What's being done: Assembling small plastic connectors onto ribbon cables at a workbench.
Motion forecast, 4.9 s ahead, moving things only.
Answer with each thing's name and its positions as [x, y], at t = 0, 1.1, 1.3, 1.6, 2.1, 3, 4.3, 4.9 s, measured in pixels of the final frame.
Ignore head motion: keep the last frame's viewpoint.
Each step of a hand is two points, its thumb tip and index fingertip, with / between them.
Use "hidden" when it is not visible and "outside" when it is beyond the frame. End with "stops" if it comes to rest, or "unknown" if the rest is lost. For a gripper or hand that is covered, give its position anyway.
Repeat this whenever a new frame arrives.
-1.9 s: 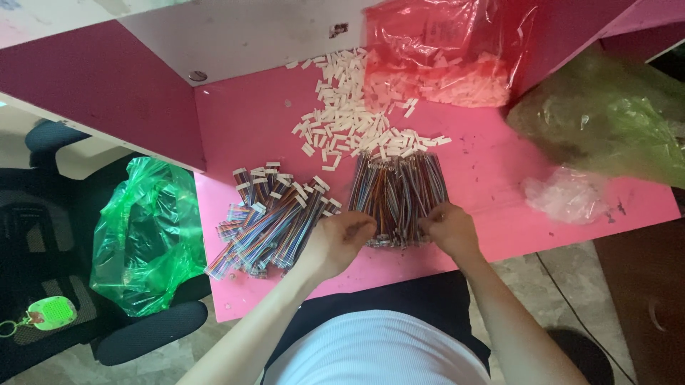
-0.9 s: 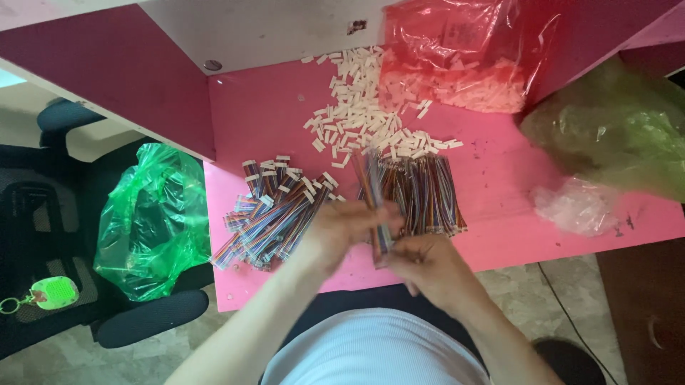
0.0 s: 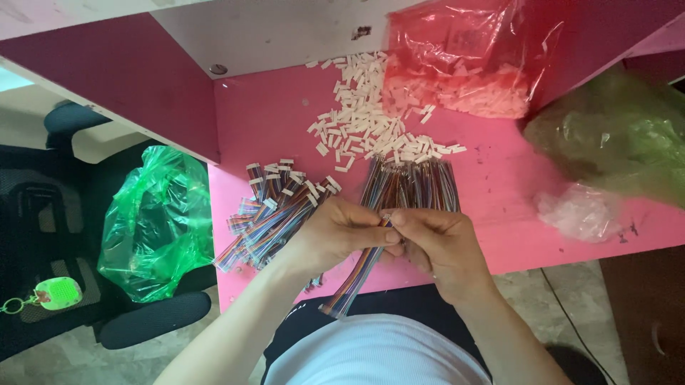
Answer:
multicolored ribbon cable: [360, 269] [344, 263] [343, 275] [343, 280] [343, 287] [331, 272] stops
small white plastic connector: hidden [398, 230] [413, 237] hidden hidden [396, 249] [389, 246] [391, 250]
left hand: [391, 235]/[398, 235] [379, 233]/[385, 243] [382, 255]/[387, 261] [384, 258]/[389, 267] [389, 275]/[391, 283] [378, 259]/[377, 269] [379, 256]/[379, 265] [381, 263]/[380, 269]
right hand: [406, 211]/[392, 221] [414, 233]/[397, 217] [406, 243]/[393, 229] [400, 254]/[384, 241] [400, 257]/[383, 240] [406, 242]/[393, 242] [396, 245]/[389, 244] [401, 247]/[393, 245]

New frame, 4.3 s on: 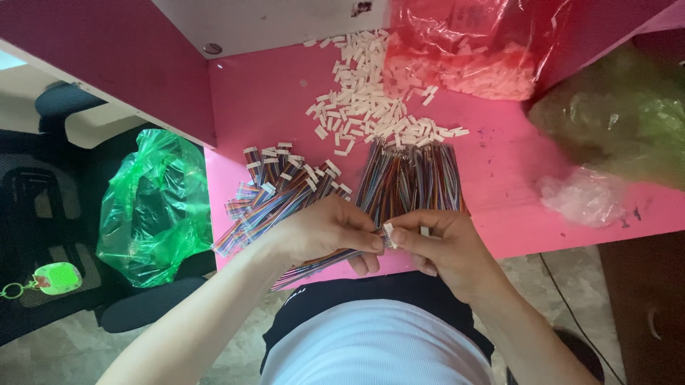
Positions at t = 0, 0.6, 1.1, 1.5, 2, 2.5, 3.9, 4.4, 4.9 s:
multicolored ribbon cable: [330, 260] [331, 263] [334, 262] [336, 256] [337, 249] [343, 240] [342, 238] [290, 207] [296, 202]
small white plastic connector: [391, 234] [392, 239] [392, 240] [392, 232] [386, 228] [399, 219] [395, 217] hidden hidden
left hand: [380, 245]/[380, 254] [382, 252]/[382, 258] [385, 247]/[384, 256] [380, 239]/[379, 253] [382, 237]/[375, 253] [385, 249]/[384, 239] [382, 239]/[383, 232] [308, 193]/[303, 183] [369, 215]/[367, 209]
right hand: [397, 233]/[391, 233] [403, 235]/[394, 234] [396, 234]/[389, 235] [396, 232]/[391, 230] [393, 229]/[386, 230] [408, 215]/[399, 215] [406, 214]/[397, 214] [465, 212]/[462, 213] [454, 219]/[442, 226]

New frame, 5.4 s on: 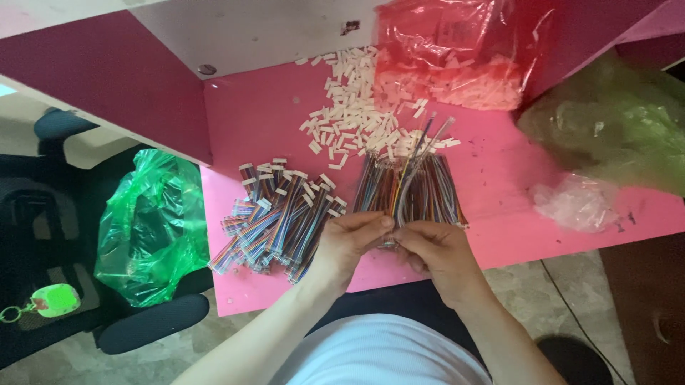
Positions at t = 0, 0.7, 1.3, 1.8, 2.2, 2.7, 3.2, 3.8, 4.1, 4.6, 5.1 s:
multicolored ribbon cable: [410, 176] [359, 216] [353, 271] [347, 272] [329, 286] [296, 294] [290, 299] [292, 302] [291, 301] [280, 303] [277, 300]
left hand: [386, 221]/[396, 224] [325, 168]/[342, 168] [384, 236]/[389, 239] [372, 233]/[379, 236] [350, 247]/[356, 250] [321, 245]/[332, 253] [313, 268]/[325, 265] [320, 278]/[331, 280] [320, 277]/[332, 281] [320, 285]/[325, 293] [320, 284]/[322, 290]
right hand: [402, 233]/[396, 244] [387, 259]/[390, 271] [393, 203]/[389, 225] [393, 199]/[392, 235] [369, 213]/[370, 241] [338, 226]/[335, 238] [341, 249]/[329, 242] [343, 261]/[330, 263] [344, 252]/[327, 258] [350, 262]/[339, 261] [352, 262]/[339, 258]

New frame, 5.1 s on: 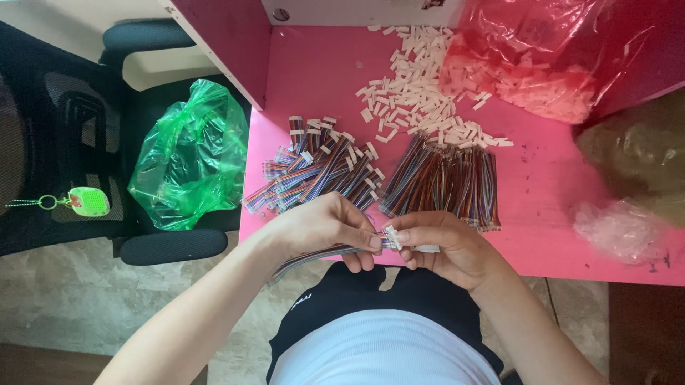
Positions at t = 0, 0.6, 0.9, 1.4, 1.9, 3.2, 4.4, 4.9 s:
multicolored ribbon cable: [326, 251] [325, 252] [326, 250] [328, 252] [331, 247] [334, 240] [350, 237] [341, 227]
small white plastic connector: [394, 237] [392, 230] [393, 233] [393, 232] [391, 224] [390, 221] [408, 215] [402, 212]
left hand: [376, 244]/[374, 252] [378, 240]/[378, 249] [380, 240]/[379, 248] [382, 242]/[380, 250] [381, 239]/[378, 248] [383, 229]/[384, 235] [397, 252]/[398, 240] [388, 237]/[382, 234]
right hand: [404, 233]/[391, 227] [403, 231]/[392, 224] [404, 232]/[395, 226] [400, 232]/[394, 229] [397, 231]/[392, 226] [396, 227]/[390, 219] [414, 209]/[409, 210] [412, 210]/[405, 205]

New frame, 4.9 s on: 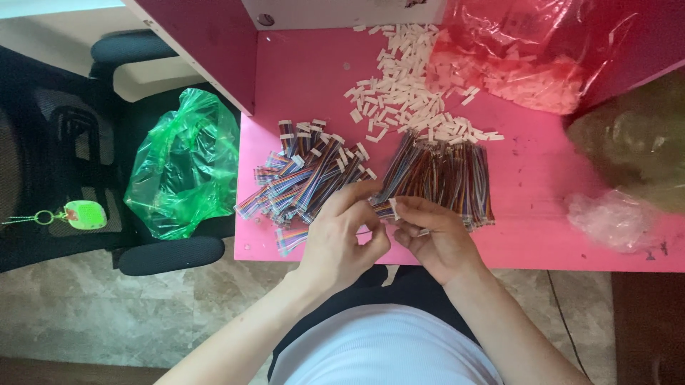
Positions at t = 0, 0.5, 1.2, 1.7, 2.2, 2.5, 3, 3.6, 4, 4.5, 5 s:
multicolored ribbon cable: [334, 226] [333, 225] [311, 190] hidden hidden hidden hidden hidden hidden hidden hidden
multicolored ribbon cable: hidden hidden hidden [484, 190] [442, 186] [408, 171] [371, 211] [374, 250] [367, 249] [356, 252] [352, 254]
small white plastic connector: hidden hidden hidden hidden hidden hidden hidden hidden hidden [413, 216] [410, 235]
left hand: [380, 233]/[373, 231] [379, 225]/[371, 222] [336, 179]/[333, 166] [378, 203]/[381, 195] [419, 207]/[420, 210] [414, 209]/[420, 213] [381, 179]/[393, 180] [411, 213]/[416, 219] [404, 206]/[413, 217] [394, 231]/[401, 237] [400, 244]/[404, 252]
right hand: [405, 206]/[397, 202] [402, 208]/[395, 203] [464, 207]/[461, 206] [481, 211]/[485, 212] [450, 219]/[422, 225] [411, 230]/[404, 246] [402, 236]/[386, 226] [424, 185]/[416, 206] [421, 192]/[409, 197] [418, 222]/[404, 207] [418, 234]/[403, 230]

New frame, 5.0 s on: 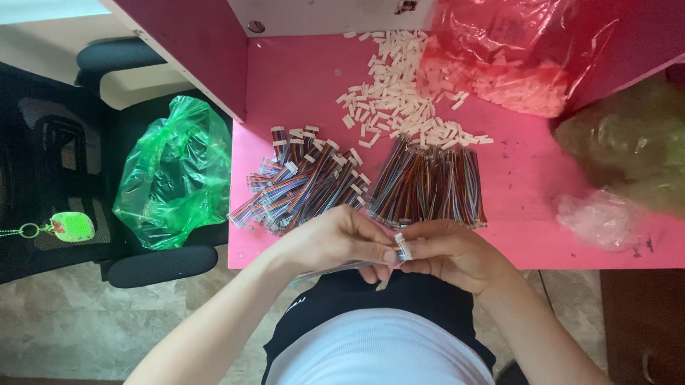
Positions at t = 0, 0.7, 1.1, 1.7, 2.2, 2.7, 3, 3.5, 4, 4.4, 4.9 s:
multicolored ribbon cable: [345, 266] [338, 259] [337, 257] [338, 261] [339, 251] [340, 245] [297, 187] hidden hidden hidden hidden
multicolored ribbon cable: hidden hidden hidden hidden hidden hidden hidden [452, 194] [461, 190] [423, 170] [370, 204]
small white plastic connector: [402, 245] [401, 241] [398, 241] [396, 227] [393, 228] [391, 228] hidden hidden hidden hidden hidden
left hand: [392, 256]/[396, 263] [386, 249]/[383, 260] [384, 246]/[381, 256] [391, 240]/[389, 251] [384, 232]/[378, 243] [381, 235]/[379, 241] [338, 176]/[333, 158] [376, 197]/[375, 185] [412, 225]/[422, 226] [405, 223]/[419, 220] [364, 164]/[380, 170]
right hand: [410, 244]/[395, 240] [415, 239]/[402, 234] [413, 238]/[403, 232] [401, 237]/[396, 232] [395, 239]/[390, 234] [399, 227]/[392, 225] [466, 213]/[480, 220] [434, 230]/[442, 236] [421, 240]/[417, 254] [414, 230]/[414, 247] [389, 258]/[400, 269]

